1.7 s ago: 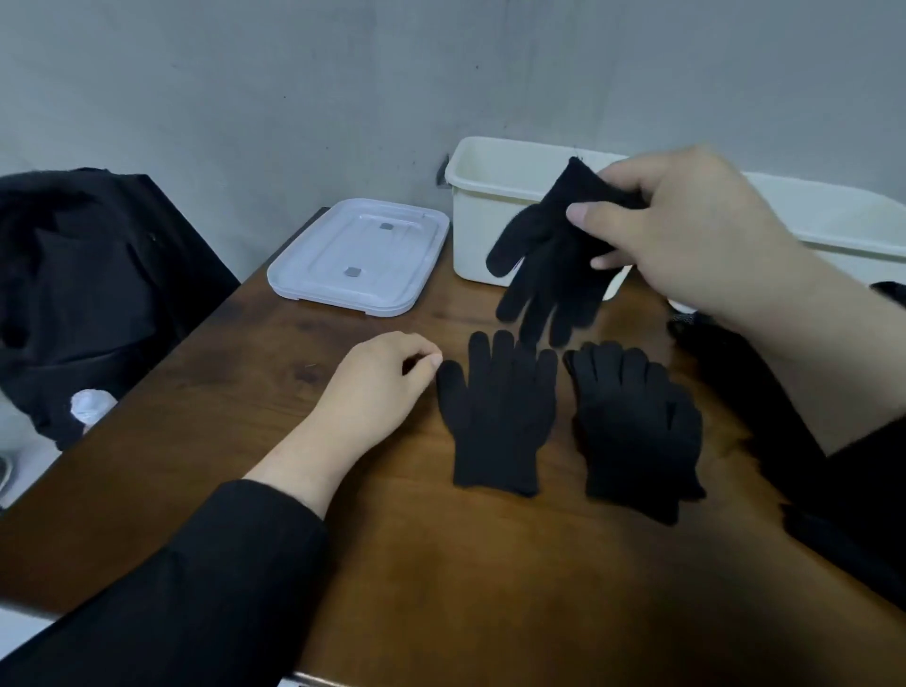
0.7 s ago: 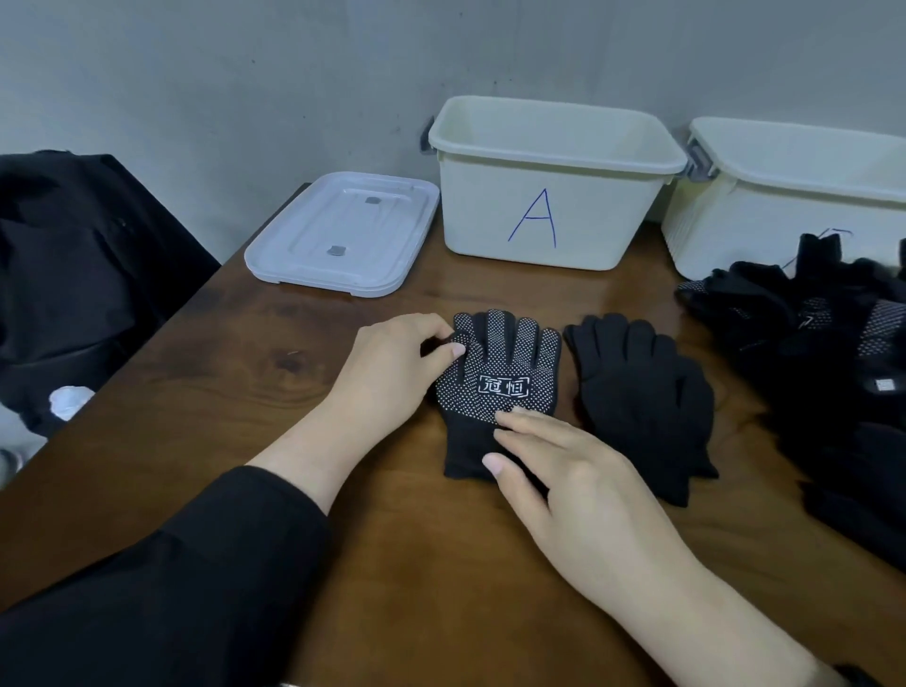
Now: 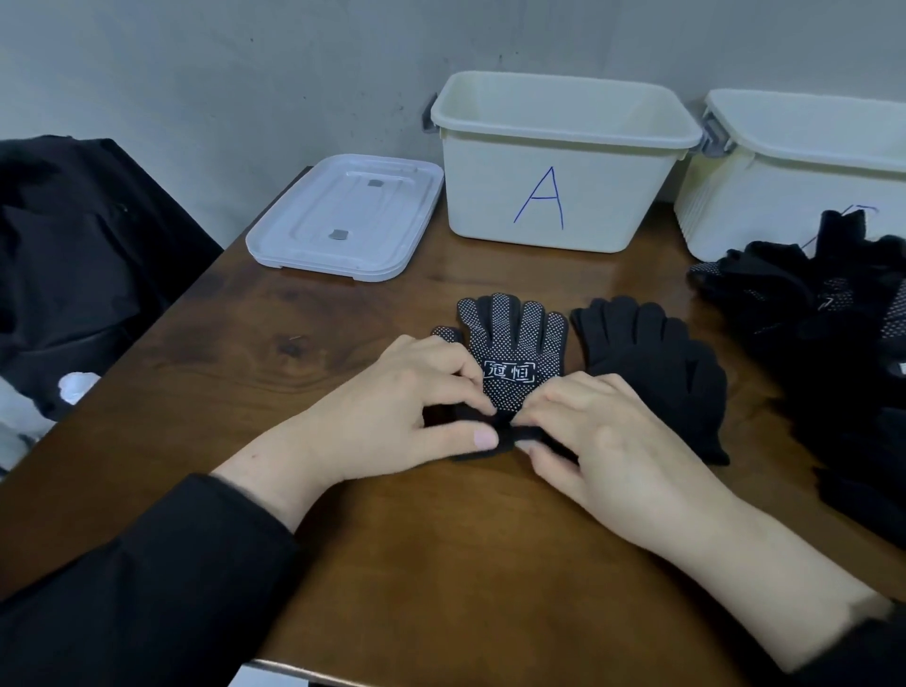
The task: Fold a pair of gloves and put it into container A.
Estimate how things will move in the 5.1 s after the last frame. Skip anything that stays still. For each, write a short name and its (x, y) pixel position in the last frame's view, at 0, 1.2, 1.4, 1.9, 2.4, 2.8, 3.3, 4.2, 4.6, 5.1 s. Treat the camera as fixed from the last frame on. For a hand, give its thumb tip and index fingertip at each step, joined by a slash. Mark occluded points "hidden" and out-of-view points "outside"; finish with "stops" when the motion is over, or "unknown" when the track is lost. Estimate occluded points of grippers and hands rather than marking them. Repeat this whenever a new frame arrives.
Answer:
black glove with white grip dots: (510, 361) (484, 354) (485, 359) (483, 348) (512, 278) (528, 287) (553, 254) (564, 110) (504, 155) (494, 160)
black glove with white grip dots: (495, 442) (485, 358) (485, 362) (483, 351) (512, 278) (528, 287) (554, 253) (564, 110) (504, 155) (494, 160)
left hand: (497, 437)/(496, 415) (460, 327)/(465, 310) (483, 377)/(485, 326) (466, 368)/(475, 332) (423, 262)/(441, 289) (516, 257)/(532, 248) (529, 206)/(539, 191) (470, 89)/(475, 75) (461, 92)/(465, 63) (463, 92)/(467, 69)
right hand: (520, 441)/(512, 432) (507, 310)/(500, 306) (498, 401)/(480, 331) (503, 348)/(483, 322) (546, 281)/(537, 256) (566, 256)/(582, 211) (571, 232)/(545, 230) (571, 91)/(562, 96) (503, 130)/(536, 118) (501, 170)/(476, 153)

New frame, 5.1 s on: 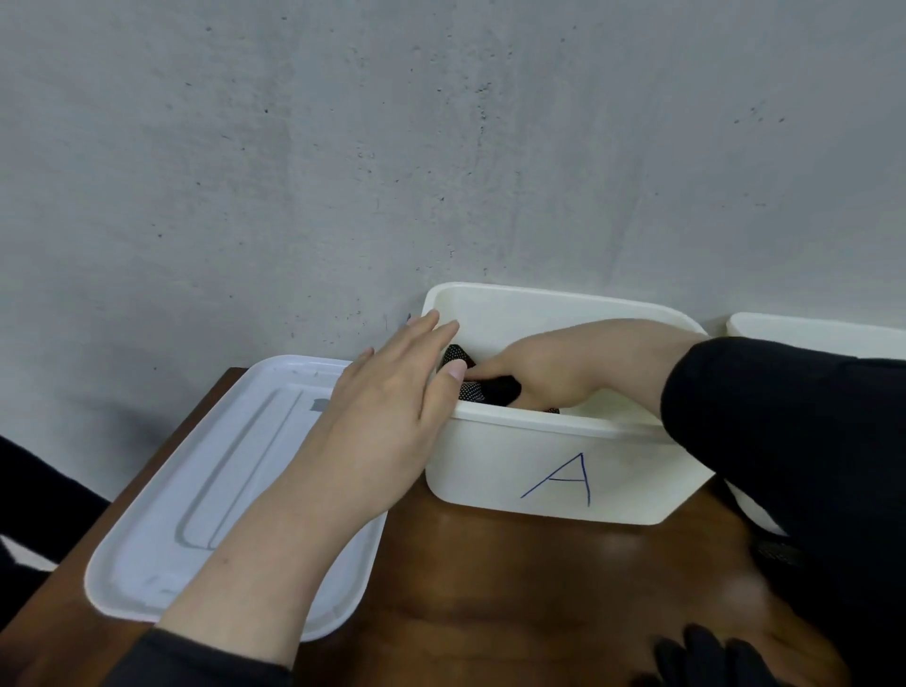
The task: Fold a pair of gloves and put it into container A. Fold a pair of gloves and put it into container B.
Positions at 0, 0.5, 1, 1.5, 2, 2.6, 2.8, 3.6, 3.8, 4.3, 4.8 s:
black glove with white grip dots: (481, 382) (523, 412) (523, 412) hidden hidden hidden hidden hidden hidden hidden hidden
black glove with white grip dots: (481, 382) (523, 412) (523, 412) hidden hidden hidden hidden hidden hidden hidden hidden
pair of plain black knit gloves: (708, 662) (708, 662) outside outside outside outside outside outside outside stops
left hand: (455, 357)/(455, 312) (474, 361)/(472, 332) outside/(748, 686) outside outside outside outside outside outside outside outside
right hand: (496, 411)/(458, 376) (640, 324)/(622, 329) outside outside outside outside outside unknown

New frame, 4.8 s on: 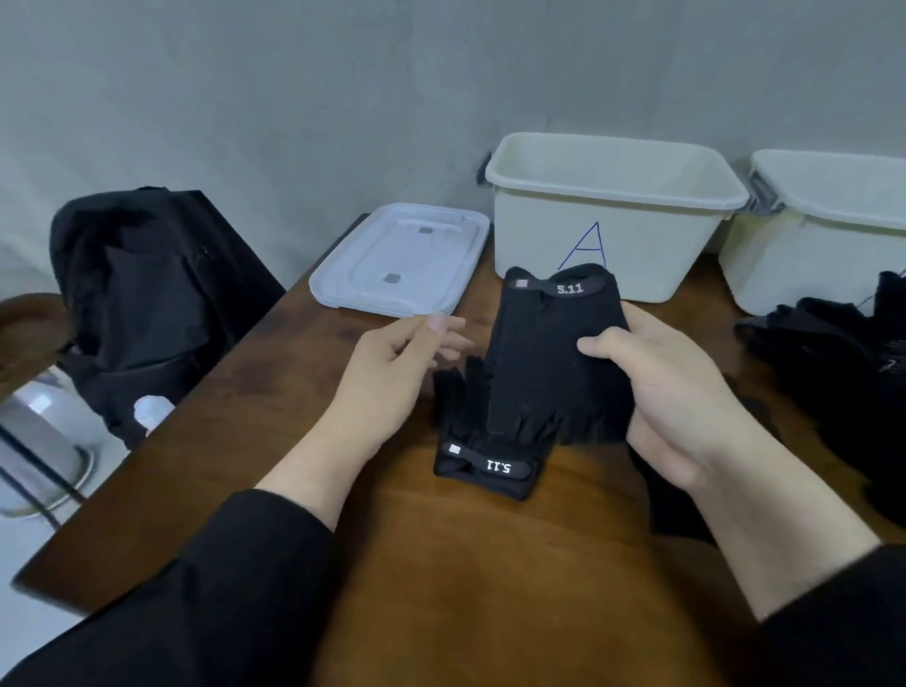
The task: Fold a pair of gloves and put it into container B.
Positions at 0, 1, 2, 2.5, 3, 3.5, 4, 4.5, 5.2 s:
black fingerless 5.11 glove: (481, 439) (481, 439) (481, 439) (481, 439) (488, 432) (456, 420) (405, 350) (551, 290) (606, 280)
black fingerless 5.11 glove: (556, 354) (518, 282) (501, 403) (561, 327) (627, 295) (520, 332) (517, 369) (540, 402) (533, 386)
left hand: (436, 316)/(463, 327) (403, 312)/(420, 331) (456, 360)/(471, 359) (401, 301)/(419, 294) (478, 415)/(484, 383) (448, 389)/(462, 367) (403, 326)/(392, 248) (510, 328)/(482, 240) (521, 403)/(509, 355)
right hand: (587, 341)/(557, 311) (538, 295)/(551, 284) (470, 485)/(466, 419) (622, 311)/(617, 298) (662, 295)/(644, 281) (547, 389)/(532, 356) (555, 414)/(529, 396) (500, 399)/(550, 287) (667, 256)/(621, 242)

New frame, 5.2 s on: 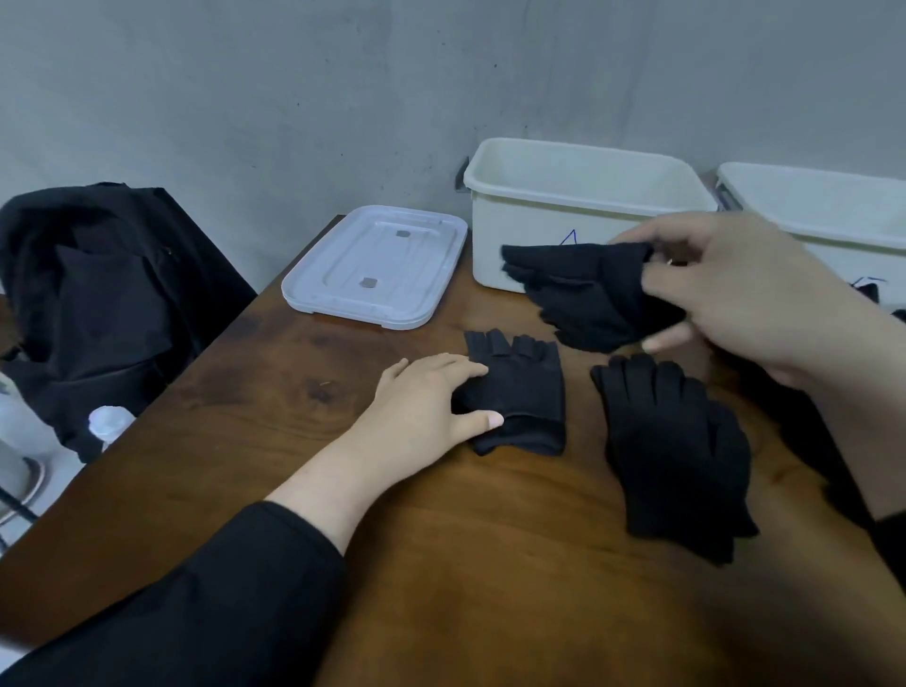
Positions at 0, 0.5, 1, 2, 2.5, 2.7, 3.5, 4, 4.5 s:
black fingerless 5.11 glove: (587, 293) (507, 373) (505, 368) (522, 408) (515, 409) (519, 406) (571, 379) (731, 316) (799, 295)
black fingerless 5.11 glove: (512, 394) (491, 433) (491, 433) (517, 407) (512, 407) (516, 404) (566, 371) (716, 316) (783, 298)
left hand: (501, 411)/(488, 362) (464, 397)/(457, 371) (439, 374)/(450, 330) (493, 402)/(496, 397) (483, 403)/(507, 373) (495, 404)/(507, 363) (548, 373)/(545, 328) (695, 261)/(716, 290) (802, 261)/(790, 258)
right hand: (643, 266)/(599, 252) (525, 429)/(512, 404) (515, 421)/(505, 401) (545, 410)/(540, 372) (542, 425)/(526, 381) (547, 413)/(535, 361) (595, 357)/(586, 356) (724, 371)/(719, 326) (824, 286)/(785, 277)

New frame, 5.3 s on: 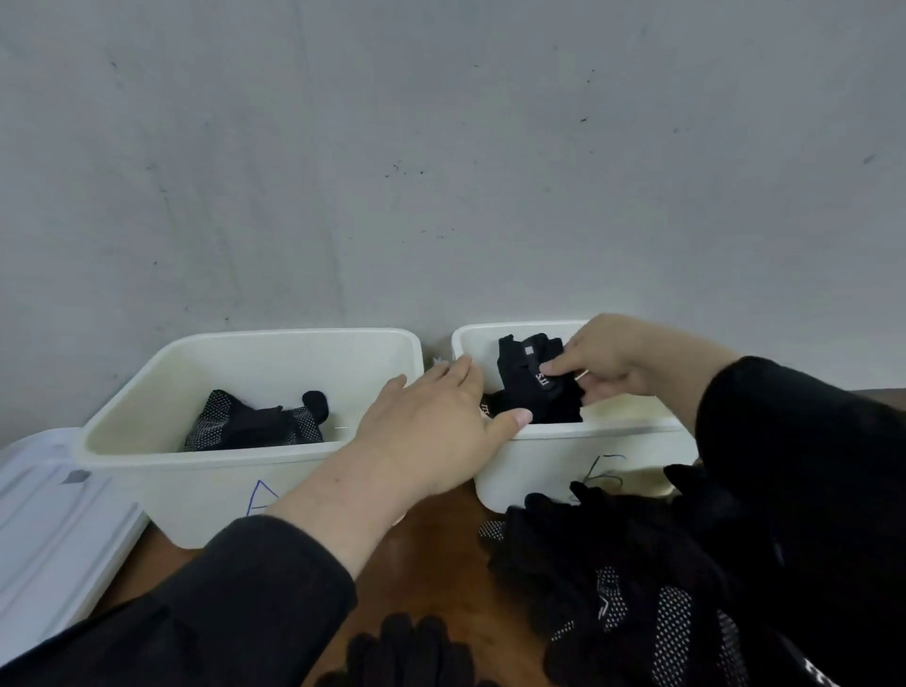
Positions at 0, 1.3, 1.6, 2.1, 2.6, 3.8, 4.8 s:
black fingerless 5.11 glove: (538, 377) (508, 385) stops
black fingerless 5.11 glove: (538, 377) (508, 385) stops
black fingerless 5.11 glove: hidden hidden hidden (857, 646) outside outside outside
left hand: (521, 409)/(482, 367) (520, 367)/(495, 367) (610, 545)/(594, 514) outside/(686, 609) (753, 632)/(743, 570) outside outside
right hand: (544, 375)/(554, 377) (563, 332)/(575, 349) (681, 617)/(663, 542) (848, 617)/(787, 578) outside outside outside

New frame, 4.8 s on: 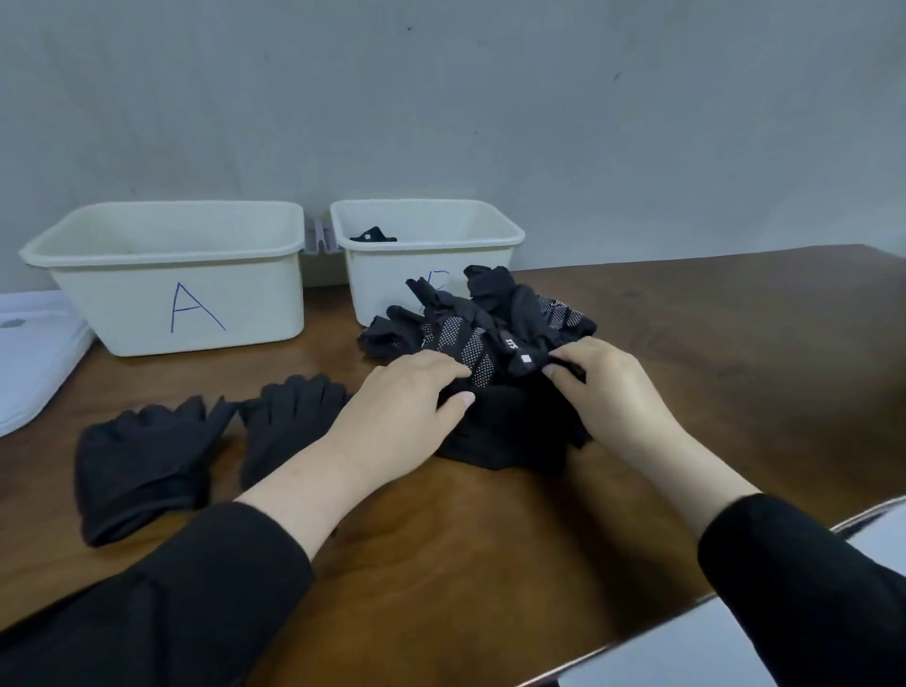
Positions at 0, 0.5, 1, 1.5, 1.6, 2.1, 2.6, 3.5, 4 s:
black fingerless 5.11 glove: (149, 465) (149, 465) (149, 465) (149, 465) (149, 465) (149, 465) (149, 465) (149, 465) (142, 501)
black fingerless 5.11 glove: (535, 365) (456, 336) (188, 344) (128, 329) (61, 298) (92, 310) (132, 446) (158, 428) (154, 440)
left hand: (470, 387)/(471, 360) (418, 262)/(421, 275) (117, 274)/(125, 320) outside outside (31, 317)/(39, 316) (119, 512)/(136, 492) (87, 461)/(119, 431) (123, 527)/(151, 472)
right hand: (550, 367)/(546, 358) (472, 275)/(459, 303) (208, 345)/(208, 317) (160, 251)/(171, 303) (178, 239)/(173, 274) (191, 327)/(181, 342) (144, 530)/(125, 476) (224, 425)/(204, 409) (158, 506)/(146, 452)

